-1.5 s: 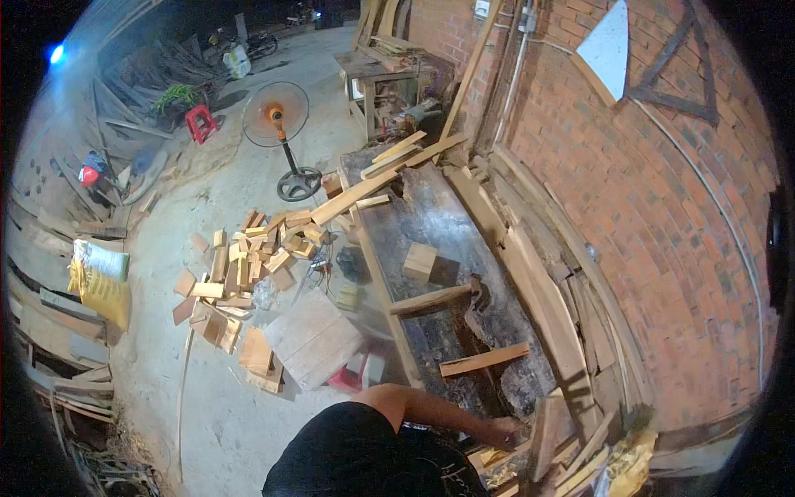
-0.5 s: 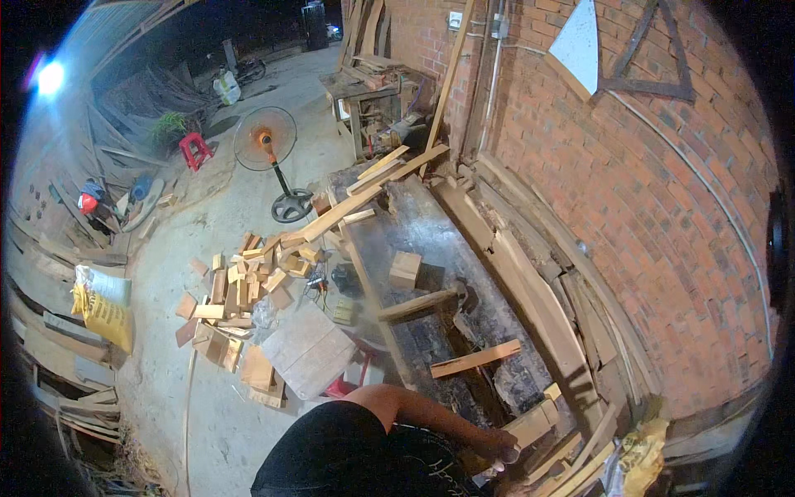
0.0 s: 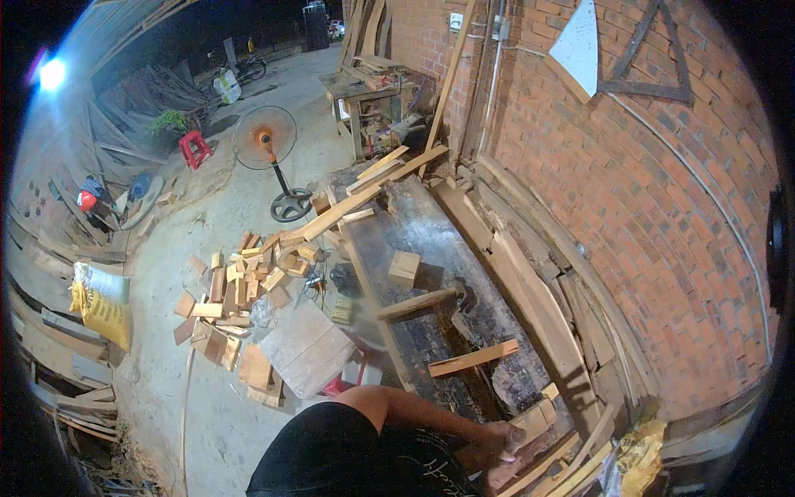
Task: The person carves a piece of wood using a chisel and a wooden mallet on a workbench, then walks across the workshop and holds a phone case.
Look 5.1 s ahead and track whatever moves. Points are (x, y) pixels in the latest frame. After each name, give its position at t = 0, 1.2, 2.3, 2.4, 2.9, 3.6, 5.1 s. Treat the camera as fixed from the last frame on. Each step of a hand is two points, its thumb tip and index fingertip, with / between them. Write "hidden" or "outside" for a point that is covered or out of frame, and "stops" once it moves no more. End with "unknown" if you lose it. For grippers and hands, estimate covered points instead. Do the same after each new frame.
wooden-handled chisel: (512, 437) (500, 416) (498, 409) (497, 408) (498, 408) (491, 406) (488, 396)
wood block with carved mortise: (527, 426) (515, 433) (515, 434) (516, 433) (513, 431) (511, 435) (507, 441)
left hand: (512, 458)/(513, 449) (505, 437)/(506, 426) (498, 430)/(499, 418) (498, 427)/(496, 417) (500, 428)/(494, 420) (495, 424)/(487, 418) (493, 413)/(486, 408)
right hand: (498, 455)/(522, 449) (487, 443)/(506, 443) (491, 442)/(503, 432) (488, 446)/(499, 433) (487, 443)/(500, 436) (476, 445)/(501, 436) (474, 455)/(484, 449)

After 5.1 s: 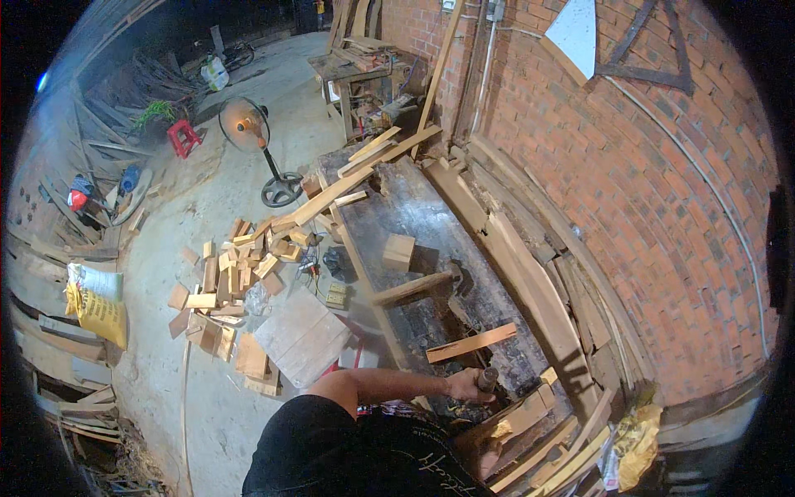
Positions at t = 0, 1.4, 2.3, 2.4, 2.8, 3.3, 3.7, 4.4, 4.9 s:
wooden-handled chisel: (487, 381) (475, 382) (492, 411) (490, 412) (491, 412) (493, 412) (490, 414) (481, 404) hidden
dark wooden club mallet: (530, 437) (534, 449) (584, 466) (600, 467) (593, 474) outside (619, 478) (588, 472) (588, 466)
left hand: (493, 399)/(486, 394) (483, 401)/(486, 390) (494, 427)/(499, 419) (493, 428)/(500, 421) (490, 428)/(498, 420) (492, 428)/(500, 420) (485, 428)/(496, 422) (482, 427)/(497, 419) (490, 421)/(504, 416)
right hand: (474, 441)/(484, 434) (485, 465)/(503, 469) (513, 469)/(527, 474) (523, 469)/(539, 473) (515, 480)/(531, 481) outside (528, 486)/(554, 484) (511, 477)/(532, 467) (512, 476)/(533, 470)

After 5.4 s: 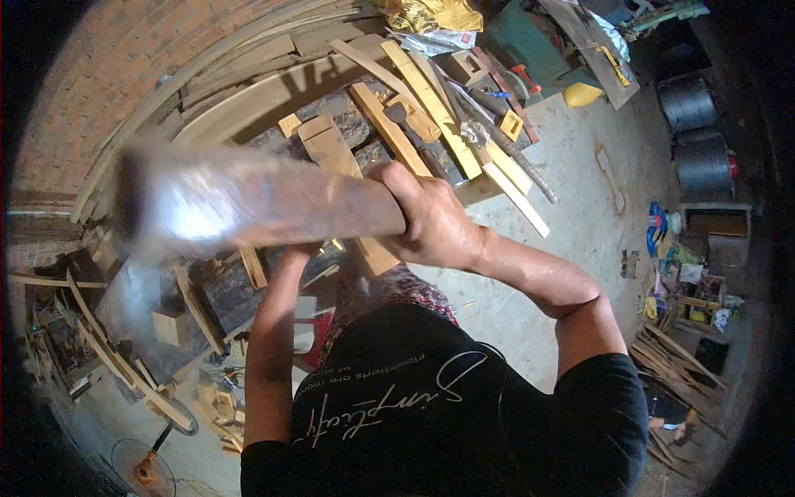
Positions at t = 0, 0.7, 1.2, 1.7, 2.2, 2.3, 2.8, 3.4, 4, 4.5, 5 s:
dark wooden club mallet: (286, 203) (315, 182) (392, 173) (406, 221) (391, 202) (395, 203) (398, 207) (431, 244) (368, 192) (331, 201) (352, 227)
left hand: (339, 202)/(331, 180) (333, 216)/(323, 196) (332, 214)/(322, 208) (309, 219)/(299, 219) (321, 214)/(311, 214) (309, 216)/(302, 216) (322, 205)/(313, 203) (336, 220)/(327, 216) (349, 224)/(342, 215) (342, 211)/(350, 197) (341, 199)/(345, 185)
right hand: (384, 222)/(384, 190) (393, 210)/(390, 184) (419, 227)/(420, 194) (409, 250)/(422, 232) (380, 222)/(406, 219) (380, 221)/(408, 218) (380, 224)/(411, 218) (419, 264)/(439, 257) (405, 272)/(433, 229) (400, 254)/(419, 225) (391, 245)/(396, 221)

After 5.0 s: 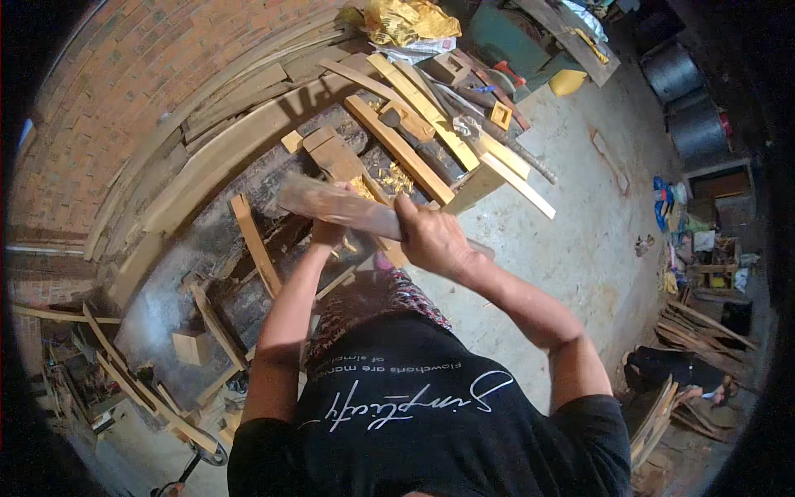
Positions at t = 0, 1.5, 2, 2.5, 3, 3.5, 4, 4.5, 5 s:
wooden-handled chisel: hidden (314, 218) (318, 225) (322, 228) (331, 219) (325, 221) (320, 223) (328, 234) (342, 228)
dark wooden club mallet: (360, 214) (413, 219) (413, 218) (412, 215) (411, 198) (374, 209) (435, 212) (446, 224) (412, 168)
wood block with carved mortise: (350, 178) (350, 178) (363, 181) (369, 180) (371, 170) stops
left hand: (349, 205)/(351, 191) (328, 211)/(319, 209) (341, 220)/(333, 215) (346, 220)/(338, 218) (355, 211)/(349, 210) (352, 219)/(344, 208) (343, 213)/(335, 212) (354, 225)/(346, 221) (363, 228)/(358, 215)
right hand: (399, 227)/(401, 203) (400, 233)/(425, 228) (399, 232)/(425, 229) (398, 231)/(423, 227) (402, 222)/(429, 209) (415, 240)/(424, 214) (434, 256)/(452, 230) (440, 280)/(460, 251) (437, 275)/(466, 227)

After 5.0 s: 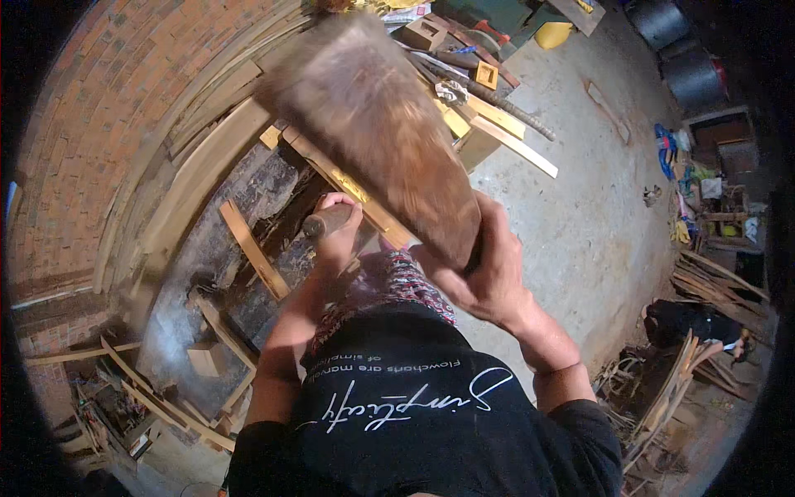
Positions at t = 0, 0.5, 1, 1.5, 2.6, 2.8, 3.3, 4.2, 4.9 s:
wooden-handled chisel: (333, 217) hidden hidden hidden (317, 184) (306, 178) (323, 143) (329, 181) (335, 183)
dark wooden club mallet: (385, 149) (349, 152) (346, 228) (349, 208) (422, 220) (423, 223) (416, 223) (443, 252) (441, 249)
left hand: (355, 215)/(349, 201) (362, 209)/(352, 194) (357, 199)/(350, 194) (354, 198)/(346, 191) (339, 173)/(332, 177) (323, 157)/(316, 166) (342, 139)/(335, 138) (350, 177)/(343, 177) (359, 180)/(353, 179)
right hand: (429, 263)/(456, 206) (403, 272)/(432, 201) (397, 266)/(397, 227) (390, 249)/(395, 206) (426, 254)/(442, 239) (425, 253)/(441, 240) (418, 257)/(435, 246) (437, 284)/(452, 272) (436, 282)/(449, 269)

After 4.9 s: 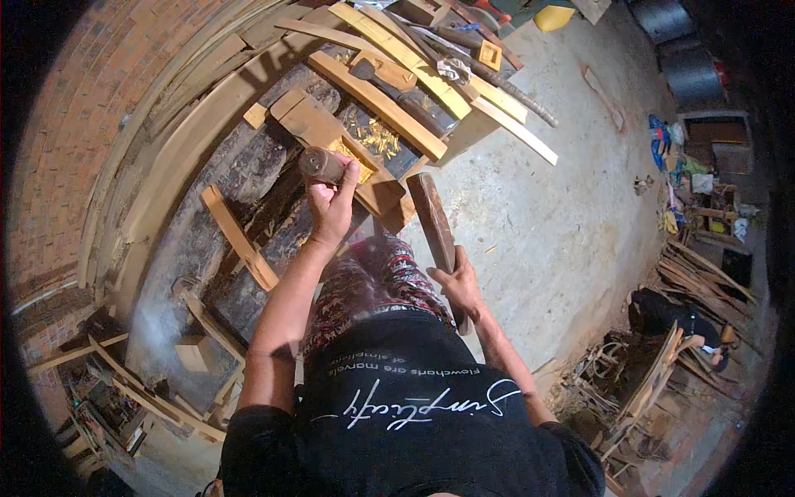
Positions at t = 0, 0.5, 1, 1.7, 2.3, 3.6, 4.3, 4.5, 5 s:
wooden-handled chisel: (328, 169) (331, 170) (404, 208) (401, 209) (409, 207) (402, 199) (398, 195) (371, 151) (286, 141)
dark wooden club mallet: (437, 236) (438, 237) (467, 238) (573, 248) (474, 244) (470, 240) (468, 240) (427, 220) (419, 220)
left hand: (355, 166)/(348, 164) (358, 167)/(348, 165) (426, 200)/(412, 193) (424, 195)/(401, 196) (429, 193)/(411, 196) (419, 190)/(401, 190) (413, 182)/(395, 187) (390, 148)/(380, 142) (282, 113)/(286, 126)
right hand: (432, 271)/(445, 256) (433, 271)/(447, 260) (455, 277)/(471, 260) (511, 290)/(544, 263) (459, 289)/(483, 258) (449, 272)/(471, 248) (455, 269)/(472, 259) (427, 251)/(445, 243) (421, 258)/(440, 240)

